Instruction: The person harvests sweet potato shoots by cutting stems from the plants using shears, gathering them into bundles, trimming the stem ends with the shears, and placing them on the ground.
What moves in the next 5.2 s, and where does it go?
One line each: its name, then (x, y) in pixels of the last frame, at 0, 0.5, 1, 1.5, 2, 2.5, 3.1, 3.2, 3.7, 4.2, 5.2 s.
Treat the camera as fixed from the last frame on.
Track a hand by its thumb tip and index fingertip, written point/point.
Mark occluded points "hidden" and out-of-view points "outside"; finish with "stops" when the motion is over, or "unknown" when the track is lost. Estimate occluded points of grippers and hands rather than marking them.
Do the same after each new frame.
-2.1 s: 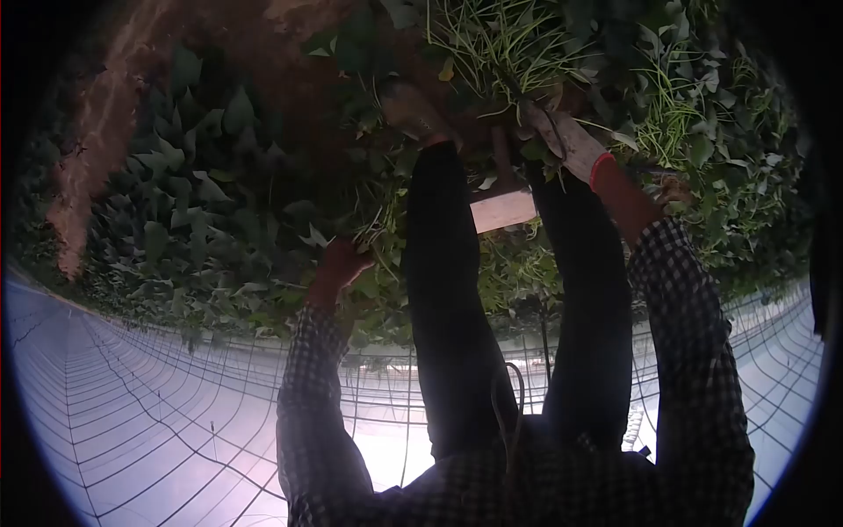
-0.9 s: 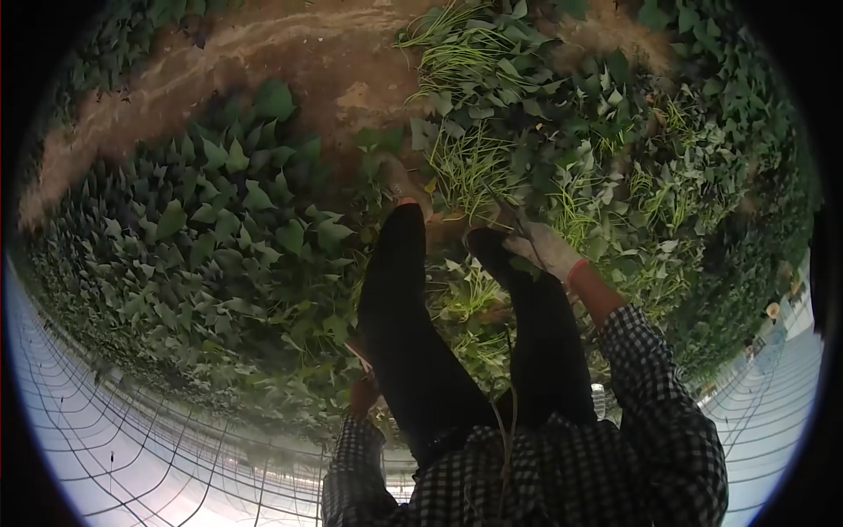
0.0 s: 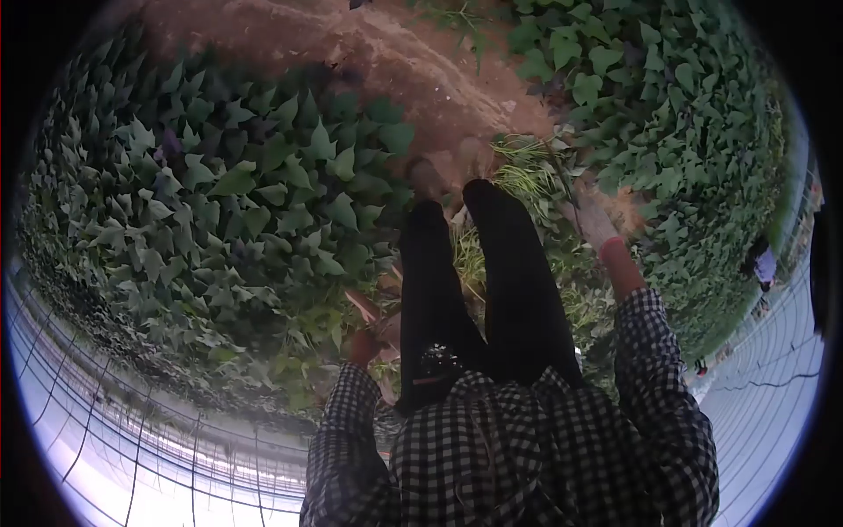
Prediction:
black metal shears: (565, 180) (492, 16) (233, 99) (255, 160) (225, 150) (268, 191) (299, 180) (299, 178) hidden hidden (311, 215)
small wooden stool: (369, 314) (403, 270) (466, 127) hidden hidden hidden (435, 137) stops
bundle of pale-stemmed sweet potato shoots: (529, 171) (529, 171) (529, 171) (529, 171) (529, 171) (529, 171) (508, 181) (505, 180) (520, 174) (515, 211) (500, 249)
left hand: (389, 348)/(381, 341) (452, 293)/(445, 292) (482, 206)/(482, 209) (467, 133)/(471, 138) (472, 132)/(473, 136) (498, 137)/(498, 138) (494, 197)/(479, 206) (497, 191)/(481, 198) (505, 157)/(494, 162) (495, 198)/(491, 212) (412, 221)/(407, 219)
right hand: (563, 205)/(568, 201) (503, 38)/(515, 44) (249, 103)/(256, 97) (250, 174)/(259, 162) (235, 150)/(244, 150) (290, 185)/(285, 180) (318, 177)/(311, 170) (319, 175)/(311, 168) (315, 165)/(308, 158) (306, 171)/(302, 170) (324, 209)/(311, 210)

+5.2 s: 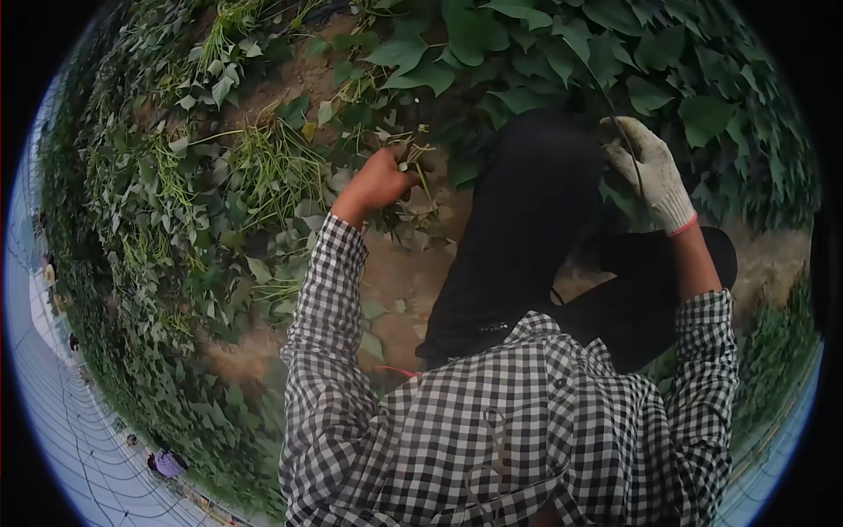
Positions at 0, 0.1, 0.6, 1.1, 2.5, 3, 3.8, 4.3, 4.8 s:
black metal shears: (616, 124) (622, 126) (652, 149) hidden (581, 117) (560, 112) (572, 118) (572, 114) (596, 137)
bunch of leafy sweet potato shoots: hidden hidden hidden hidden (483, 118) (492, 121) (500, 131) (506, 139) (458, 127)
left hand: (419, 179)/(424, 169) (426, 162)/(431, 155) (519, 83)/(524, 77) (371, 87)/(371, 82) (484, 82)/(474, 75) (495, 92)/(478, 79) (499, 98)/(487, 88) (511, 107)/(492, 101) (457, 93)/(457, 84)
right hand: (606, 148)/(611, 127) (615, 156)/(621, 134) (653, 178)/(660, 165) (601, 134)/(608, 129) (581, 114)/(564, 137) (557, 116)/(551, 131) (571, 119)/(558, 138) (566, 122)/(556, 117) (598, 139)/(592, 160)

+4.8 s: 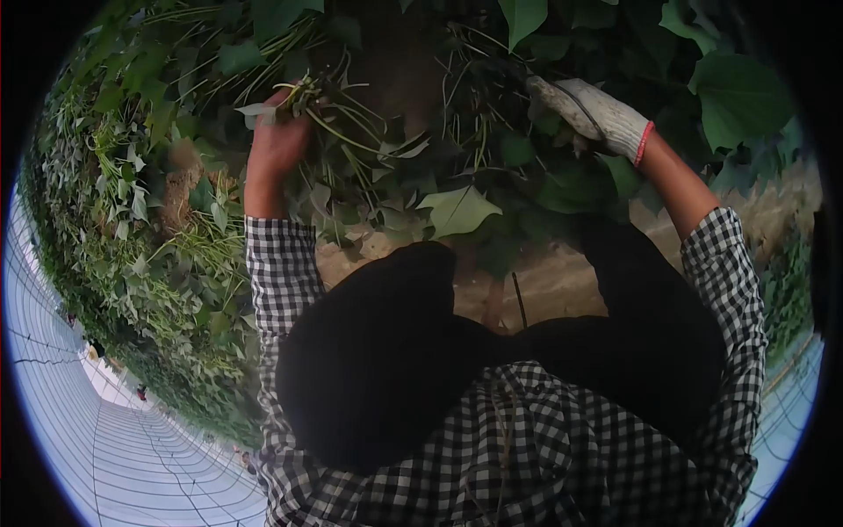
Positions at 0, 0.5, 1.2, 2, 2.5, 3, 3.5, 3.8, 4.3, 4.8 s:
black metal shears: (537, 79) (570, 87) (535, 81) (542, 97) (516, 78) (518, 82) (564, 26) (573, 85) (547, 65) (535, 77)
bunch of leafy sweet potato shoots: (345, 145) (435, 146) (407, 164) (428, 161) (451, 160) (442, 154) (389, 196) (465, 169) (485, 144) (479, 152)
left hand: (324, 106)/(320, 92) (474, 92)/(470, 98) (425, 104)/(410, 122) (406, 115)/(418, 103) (459, 110)/(459, 100) (422, 105)/(417, 109) (374, 153)/(372, 146) (459, 126)/(453, 125) (494, 87)/(496, 86) (482, 102)/(483, 101)
right hand: (537, 88)/(542, 110) (570, 100)/(565, 87) (543, 99)/(532, 82) (535, 105)/(543, 116) (519, 94)/(516, 88) (531, 98)/(514, 81) (567, 29)/(561, 17) (581, 87)/(586, 72) (575, 76)/(548, 64) (551, 86)/(543, 61)

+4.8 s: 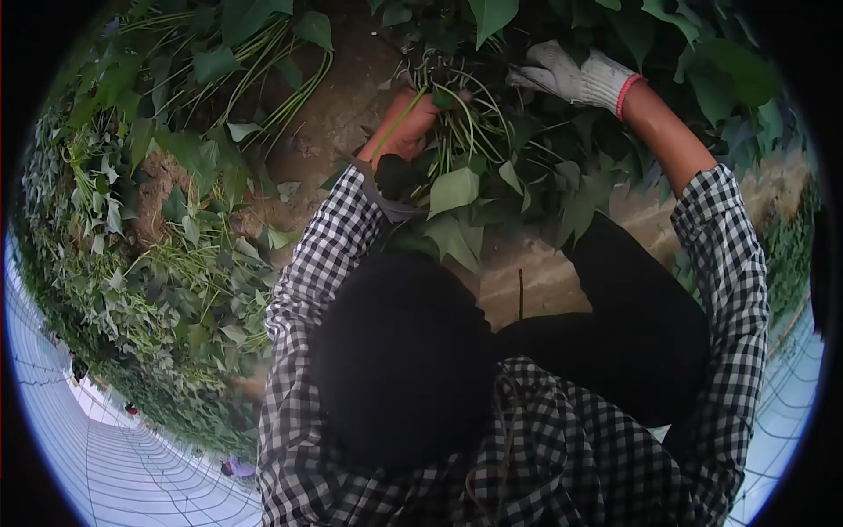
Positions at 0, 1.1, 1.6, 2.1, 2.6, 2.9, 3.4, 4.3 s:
bunch of leafy sweet potato shoots: (461, 148) (496, 125) (461, 105) (408, 70) (418, 69) (434, 55) (452, 12) (145, 370)
left hand: (464, 97)/(465, 96) (483, 75)/outside (488, 34)/outside (467, 19)/outside (516, 24)/outside outside outside (135, 263)/(130, 236)

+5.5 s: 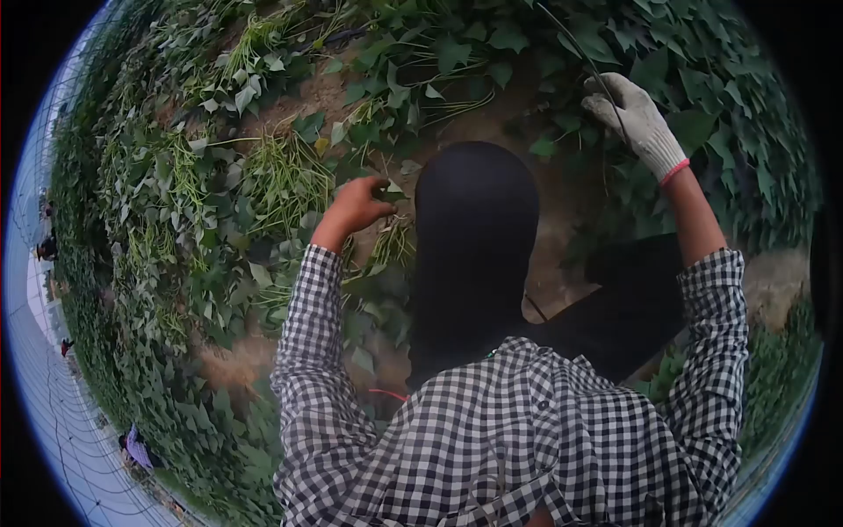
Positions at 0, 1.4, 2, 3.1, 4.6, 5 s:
black metal shears: (599, 82) (629, 99) hidden hidden (548, 147) (554, 152)
handful of long-stemmed sweet potato shoots: hidden (438, 69) (438, 69) (438, 69) (481, 109) (450, 118)
left hand: (390, 206)/(384, 182) (492, 69)/(488, 62) (499, 69)/(495, 65) (514, 84)/(504, 80) (509, 101)/(495, 94) (454, 128)/(448, 121)
right hand: (588, 99)/(595, 86) (619, 95)/(608, 118) (601, 91)/(590, 97) (588, 125)/(577, 108) (553, 155)/(574, 160) (563, 160)/(584, 164)

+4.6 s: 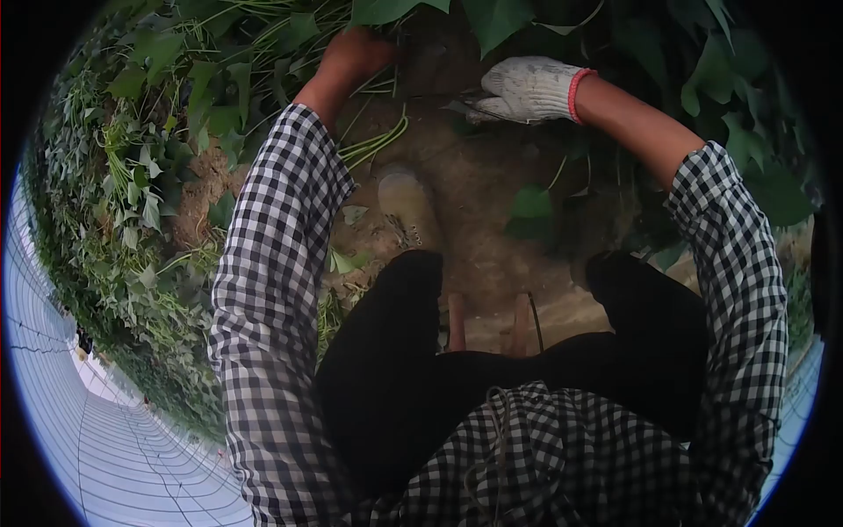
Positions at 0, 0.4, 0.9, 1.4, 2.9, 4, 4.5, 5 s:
black metal shears: (468, 97) (481, 96) (482, 98) (478, 97) (465, 55) hidden hidden hidden
handful of long-stemmed sweet potato shoots: (349, 116) (318, 152) (306, 159) (285, 236) hidden hidden hidden hidden
left hand: (397, 55)/(381, 49) (344, 130)/(336, 122) (359, 164)/(354, 151) (338, 206)/(338, 196) (358, 212)/(353, 203) (352, 0)/outside outside (392, 19)/(383, 13)
right hand: (475, 110)/(510, 98) (494, 106)/(525, 94) (492, 101)/(517, 91) (490, 106)/(499, 93) (479, 62)/(497, 64) outside/(492, 5) outside/(471, 14) (465, 22)/(478, 34)

